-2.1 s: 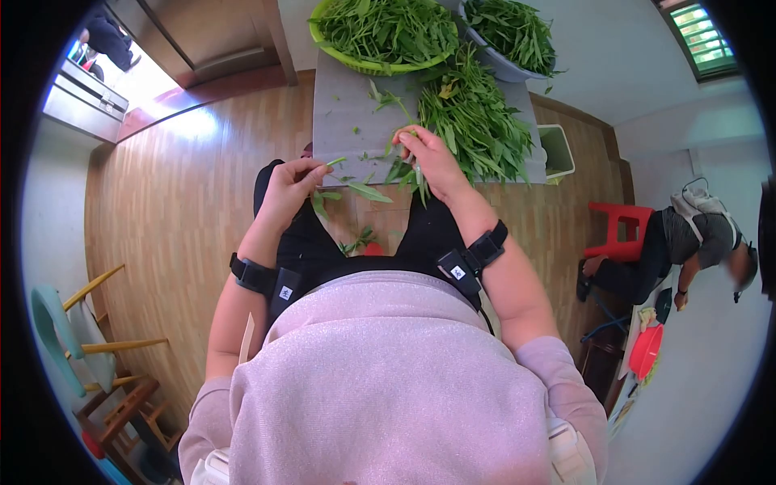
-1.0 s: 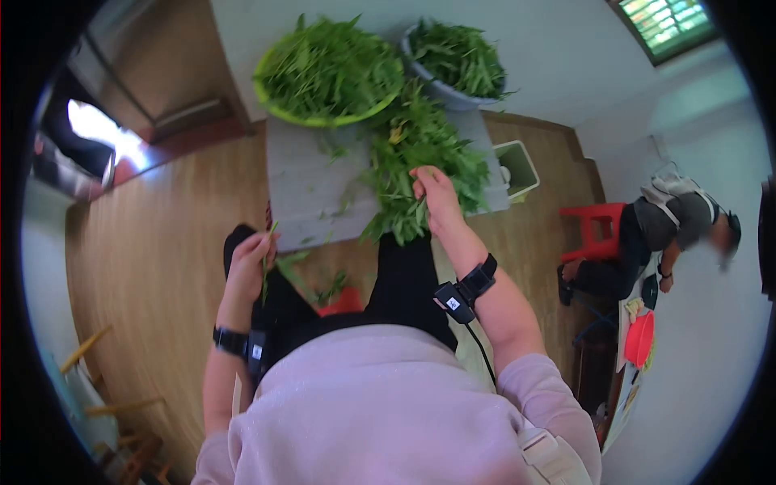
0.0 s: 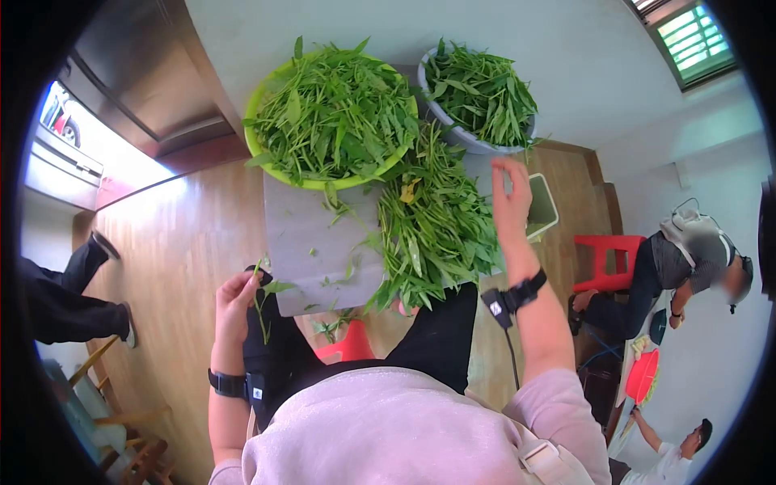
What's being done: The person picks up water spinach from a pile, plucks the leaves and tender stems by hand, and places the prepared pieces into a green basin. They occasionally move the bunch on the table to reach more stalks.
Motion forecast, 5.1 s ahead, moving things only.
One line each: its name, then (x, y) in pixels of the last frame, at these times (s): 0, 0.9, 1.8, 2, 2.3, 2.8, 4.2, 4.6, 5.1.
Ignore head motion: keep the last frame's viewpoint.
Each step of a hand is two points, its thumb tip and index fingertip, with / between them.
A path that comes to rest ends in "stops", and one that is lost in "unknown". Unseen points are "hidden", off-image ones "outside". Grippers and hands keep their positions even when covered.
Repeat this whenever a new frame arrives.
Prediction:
water spinach stalk: hidden hidden (341, 309) (332, 314) (339, 317) (354, 315) (336, 326) (322, 312) (332, 315)
handful of plucked spinach leaves: hidden hidden hidden hidden hidden hidden hidden (386, 326) (371, 323)
left hand: (255, 278)/(260, 275) (292, 202)/(296, 183) (319, 306)/(323, 297) (309, 317)/(311, 311) (310, 318)/(312, 314) (309, 313)/(312, 311) (315, 331)/(317, 326) (299, 316)/(301, 312) (304, 321)/(305, 315)
right hand: (499, 171)/(497, 165) (433, 286)/(431, 277) (347, 314)/(348, 304) (343, 319)/(345, 309) (355, 321)/(353, 311) (385, 308)/(385, 300) (359, 325)/(355, 317) (382, 302)/(373, 304) (353, 332)/(359, 315)

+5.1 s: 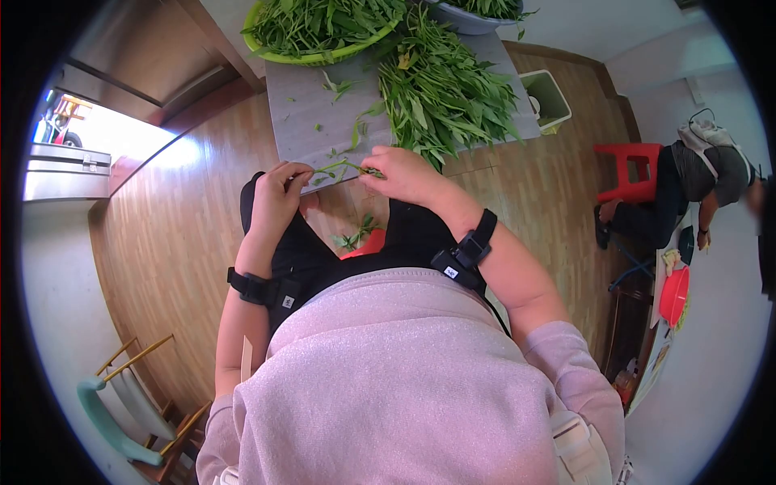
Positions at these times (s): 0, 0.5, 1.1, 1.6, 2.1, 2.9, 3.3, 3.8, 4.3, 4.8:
water spinach stalk: (336, 169) (338, 170) (262, 21) hidden hidden hidden hidden hidden hidden hidden
water spinach stalk: hidden hidden hidden hidden hidden hidden hidden (397, 111) (399, 113) (346, 177)
handful of plucked spinach leaves: (378, 175) (390, 188) (431, 144) (469, 152) outside outside hidden hidden hidden hidden
left hand: (306, 176)/(307, 171) (312, 178)/(315, 178) (251, 24)/(252, 17) (295, 32)/(287, 1) (267, 185)/(267, 169) (266, 177)/(262, 159) (266, 180)/(263, 162) (261, 188)/(261, 173) (260, 168)/(261, 161) (304, 151)/(316, 151)
right hand: (360, 185)/(366, 171) (367, 164)/(375, 171) (441, 117)/(427, 124) (473, 125)/(458, 127) outside outside (396, 106)/(400, 105) (390, 107)/(401, 107) (406, 87)/(402, 89) (334, 170)/(329, 169)

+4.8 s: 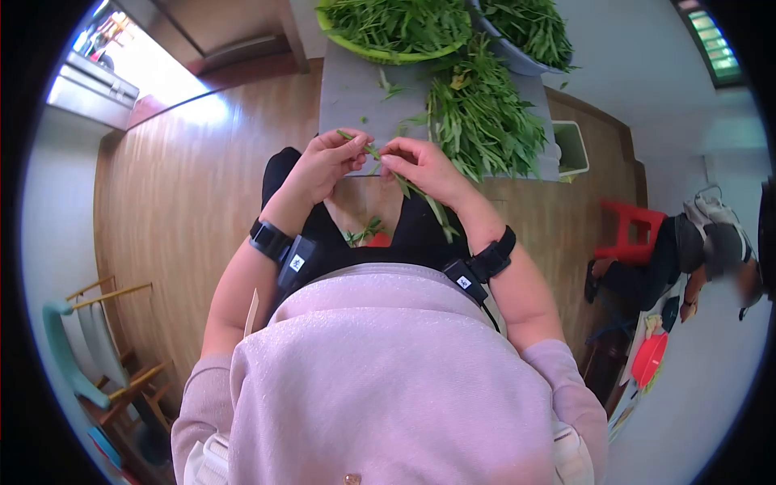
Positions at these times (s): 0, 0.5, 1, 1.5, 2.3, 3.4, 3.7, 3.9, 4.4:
water spinach stalk: (390, 170) (375, 169) (372, 166) (360, 159) (361, 160) stops
handful of plucked spinach leaves: hidden hidden hidden (428, 174) (408, 193) (512, 132) (457, 136) (434, 137) (425, 147)
left hand: (358, 135)/(368, 138) (327, 148)/(336, 147) (327, 150)/(337, 149) (333, 153)/(342, 152) (338, 151)/(347, 156) (339, 154)/(350, 155) stops
right hand: (384, 160)/(377, 158) (417, 152)/(411, 146) (404, 174)/(405, 166) (415, 149)/(415, 146) (382, 166)/(385, 163) (547, 80)/(537, 83) (488, 67)/(459, 79) (454, 86)/(433, 100) (437, 106)/(418, 116)

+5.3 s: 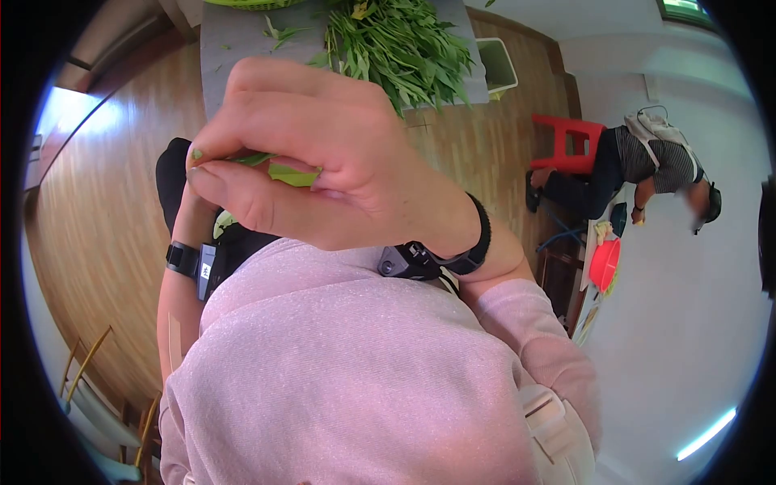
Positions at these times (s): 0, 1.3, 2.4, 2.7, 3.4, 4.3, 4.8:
water spinach stalk: hidden (250, 139) (243, 136) (248, 124) (255, 122) (267, 139) (253, 137)
handful of plucked spinach leaves: (273, 170) (364, 88) (338, 105) (327, 102) (316, 139) (327, 166) (335, 181)
left hand: (233, 135)/(240, 123) (224, 140)/(236, 133) (227, 133)/(237, 124) (223, 120)/(231, 116) (234, 110)/(248, 113) (246, 114)/(255, 122) (243, 111)/(255, 123)
right hand: (213, 192)/(223, 175) (385, 30)/(360, 46) (337, 52)/(323, 67) (312, 78)/(309, 87) (274, 124)/(275, 121) (270, 137)/(267, 150) (283, 151)/(276, 148)

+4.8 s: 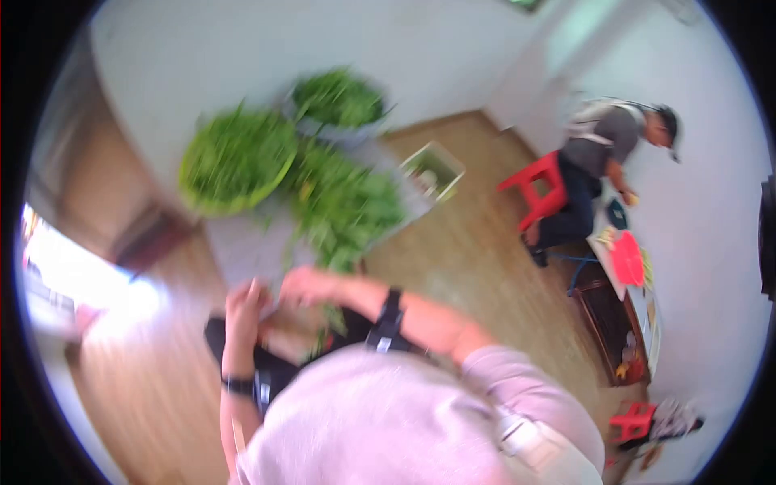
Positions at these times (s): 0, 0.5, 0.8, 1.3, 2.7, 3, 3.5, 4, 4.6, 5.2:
water spinach stalk: (267, 298) (273, 295) (271, 295) (247, 295) hidden hidden hidden hidden hidden hidden
water spinach stalk: hidden hidden hidden hidden (310, 219) (307, 226) (304, 246) (284, 232) (258, 258) (271, 250)
handful of plucked spinach leaves: (327, 313) (321, 302) (325, 306) (329, 275) (379, 265) (388, 263) (383, 281) (363, 277) (307, 263) (330, 267)
left hand: (255, 283)/(265, 289) (252, 287)/(263, 286) (253, 285)/(264, 287) (233, 293)/(243, 291) (276, 202)/(279, 192) (293, 220)/(299, 213) (289, 241)/(298, 235) (253, 246)/(255, 239) (235, 269)/(240, 266) (253, 264)/(252, 256)
right hand: (287, 302)/(284, 302) (286, 282)/(284, 290) (285, 299)/(288, 309) (317, 239)/(311, 248) (375, 225)/(369, 232) (384, 224)/(376, 230) (376, 240)/(368, 247) (334, 234)/(331, 243) (278, 262)/(277, 257) (296, 245)/(295, 244)

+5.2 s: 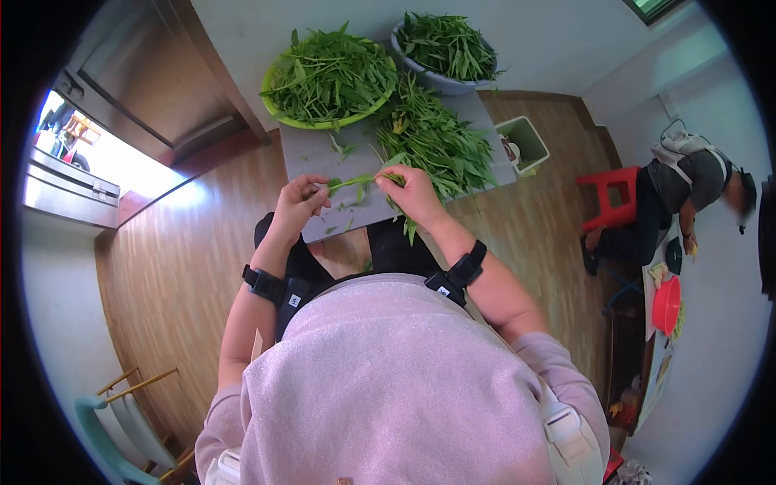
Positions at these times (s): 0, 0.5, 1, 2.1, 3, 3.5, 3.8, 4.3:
water spinach stalk: (353, 182) (344, 189) (342, 196) (325, 108) hidden hidden hidden hidden
handful of plucked spinach leaves: (406, 212) (397, 203) (386, 211) (430, 213) (497, 48) (463, 44) hidden hidden
left hand: (328, 190)/(329, 182) (320, 191)/(322, 190) (324, 194)/(326, 194) (317, 110)/(320, 109) (251, 207)/(251, 199) (261, 225)/(262, 222) (268, 213)/(270, 210) (277, 214)/(280, 208)
right hand: (380, 182)/(379, 181) (371, 175)/(374, 176) (360, 202)/(358, 193) (436, 176)/(426, 184) (500, 13)/(498, 17) (472, 9)/(471, 13) (425, 126)/(419, 126) (419, 156)/(422, 152)

